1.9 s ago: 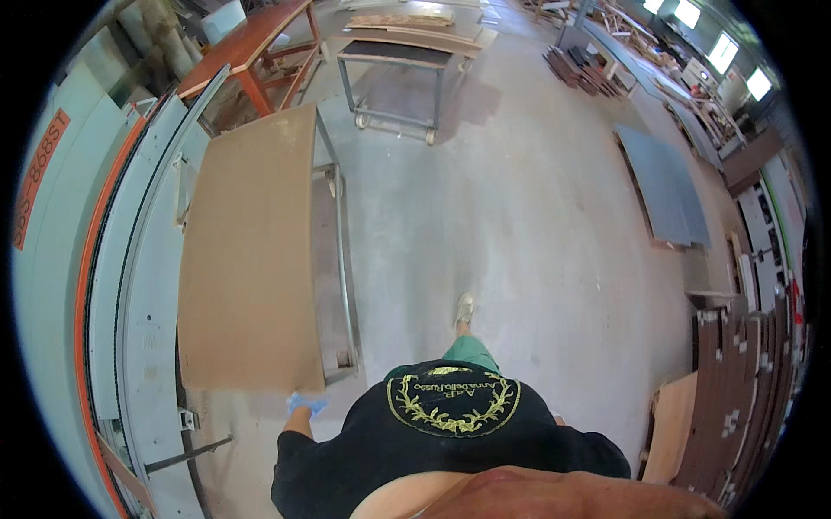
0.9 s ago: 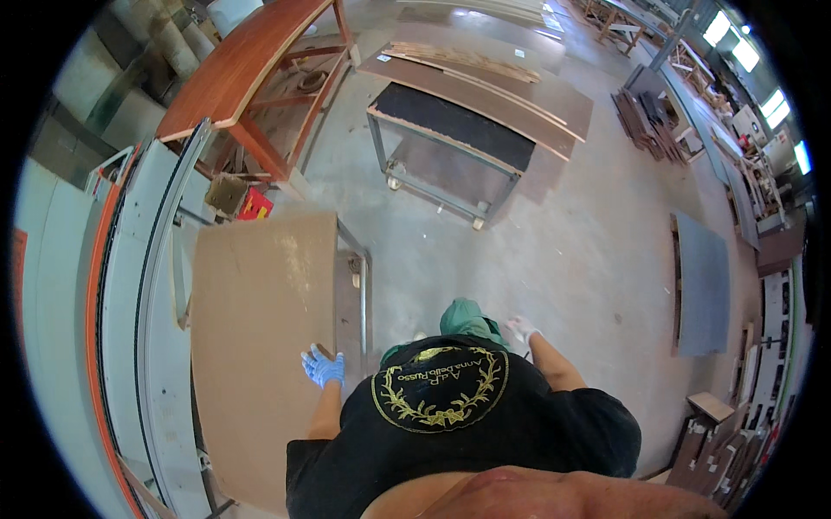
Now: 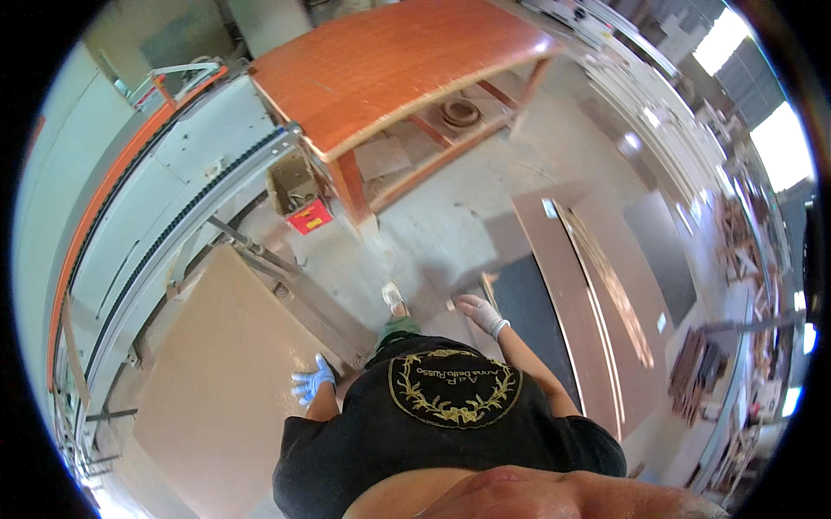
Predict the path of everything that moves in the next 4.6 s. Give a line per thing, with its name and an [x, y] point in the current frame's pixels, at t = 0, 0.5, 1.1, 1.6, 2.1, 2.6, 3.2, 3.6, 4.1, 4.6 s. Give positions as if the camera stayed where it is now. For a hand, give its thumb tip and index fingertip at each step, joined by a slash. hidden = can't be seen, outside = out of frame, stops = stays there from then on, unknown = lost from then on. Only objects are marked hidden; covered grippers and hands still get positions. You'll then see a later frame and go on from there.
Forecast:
stack of brown boards: [595, 298] [595, 298] [595, 298] [595, 298] [595, 298] [646, 271] [666, 221] [681, 86] stops
left hand: [318, 357]/[293, 377] [297, 318]/[267, 349] [442, 219]/[436, 244] [523, 168]/[527, 200] [598, 151]/[584, 151] [586, 160]/[579, 175] [525, 185]/[502, 192] [349, 103]/[348, 120] [209, 74]/[212, 88] [372, 31]/[390, 41]
right hand: [459, 303]/[459, 297] [410, 146]/[404, 140] [366, 37]/[353, 28] [345, 14]/[329, 10] [316, 27]/[302, 29] [305, 30]/[292, 32] [313, 23]/[301, 23] [333, 27]/[321, 25] [351, 18]/[342, 17] outside

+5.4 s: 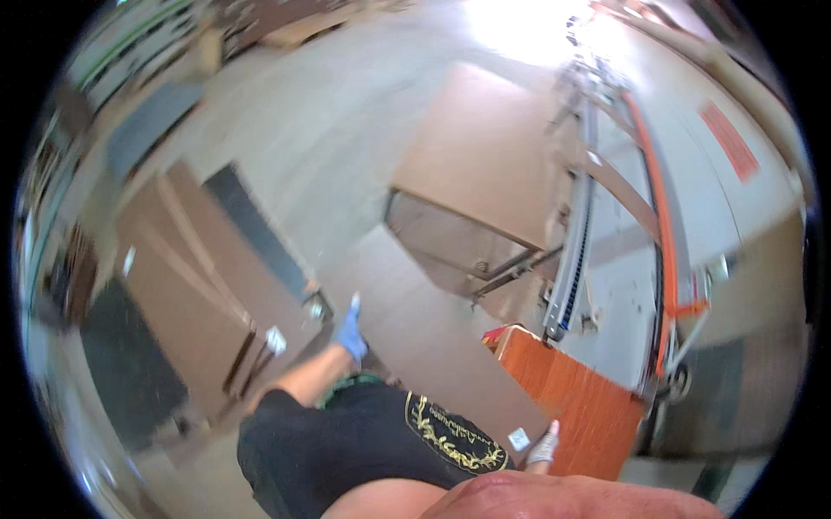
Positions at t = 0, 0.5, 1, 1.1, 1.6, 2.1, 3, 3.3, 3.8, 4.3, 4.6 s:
brown panel with white label: [435, 344] [267, 314] [177, 327] [177, 327] [177, 327] [177, 327] [177, 327] [177, 327] hidden hidden hidden
brown panel with white label: [621, 192] [621, 192] [621, 192] [621, 192] [637, 257] [612, 348] [347, 347] [234, 360] [146, 410] stops
brown panel with white label: [632, 124] [632, 124] [632, 124] [632, 124] [632, 124] [632, 124] [632, 124] [632, 124] [632, 124] [598, 251] [586, 291]
left hand: [356, 295]/[386, 298] [198, 291]/[183, 305] [320, 298]/[308, 274] [379, 291]/[370, 265] [557, 226]/[548, 229] [500, 374]/[490, 367] [320, 330]/[343, 319] [274, 347]/[267, 338] [240, 374]/[206, 370] [307, 377]/[284, 354] [342, 389]/[328, 367]
right hand: [557, 421]/[545, 414] [414, 297]/[395, 301] [424, 325]/[424, 318] [477, 329]/[483, 321] [491, 420]/[509, 416] [516, 408]/[531, 405] [489, 348]/[491, 351] [340, 290]/[347, 294] [358, 306]/[352, 288] [592, 256]/[586, 261] [585, 312]/[574, 303]

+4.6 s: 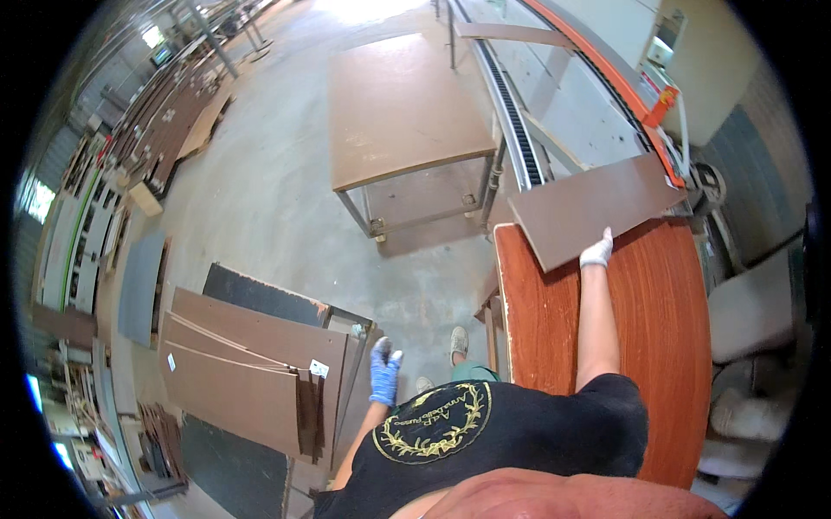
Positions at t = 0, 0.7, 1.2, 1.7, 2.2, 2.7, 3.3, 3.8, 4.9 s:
brown panel with white label: [597, 205] [455, 321] [311, 353] [249, 373] [249, 373] [249, 373] [249, 373] [249, 373] hidden
brown panel with white label: [515, 34] [515, 34] [515, 34] [515, 34] [585, 124] [640, 213] [439, 339] [316, 358] [235, 364]
left hand: [399, 354]/[385, 339] [426, 316]/[444, 311] [316, 363]/[326, 350] [347, 401]/[344, 411] [341, 381]/[350, 384] [407, 351]/[403, 341] [432, 327]/[446, 321] [311, 352]/[280, 365] [303, 406]/[308, 417]
right hand: [610, 227]/[599, 221] [605, 324]/[625, 320] [447, 279]/[432, 288] [421, 262]/[418, 255] [566, 137]/[560, 145] [609, 265]/[592, 262] [629, 324]/[638, 322] [440, 285]/[440, 277] [366, 297]/[359, 316]

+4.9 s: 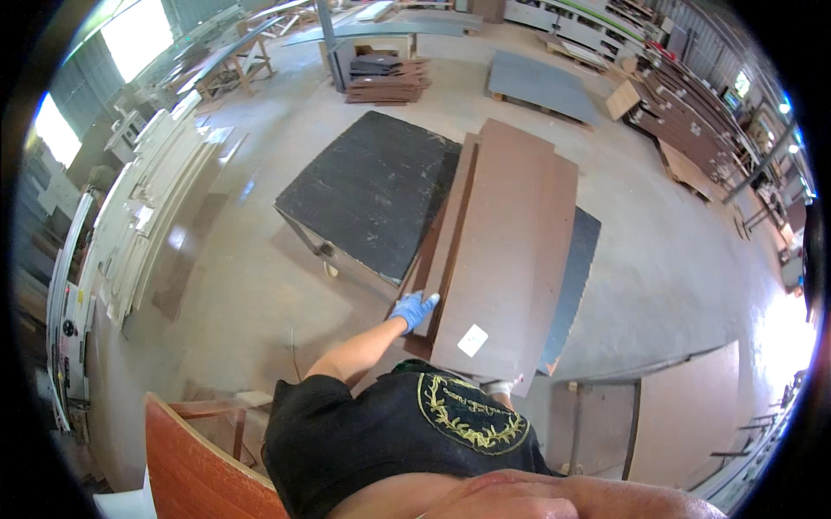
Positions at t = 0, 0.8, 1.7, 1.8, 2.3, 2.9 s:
black-topped wheeled cart: [435, 234] [435, 234] [450, 231] [448, 226] [453, 223] [481, 197]
brown panel with white label: [500, 247] [508, 239] [520, 221] stops
stack of brown boards: [487, 253] [493, 259] [504, 256] [504, 248] [521, 253] [522, 230]
left hand: [438, 297]/[420, 290] [428, 307]/[411, 299] [389, 277]/[365, 273] [387, 277]/[352, 276] [411, 274]/[374, 262] [427, 220]/[403, 199]
right hand: [520, 370]/[503, 356] [529, 380]/[508, 374] [537, 373]/[542, 403] [536, 377]/[555, 403] [540, 397]/[547, 399] [506, 370]/[520, 383]

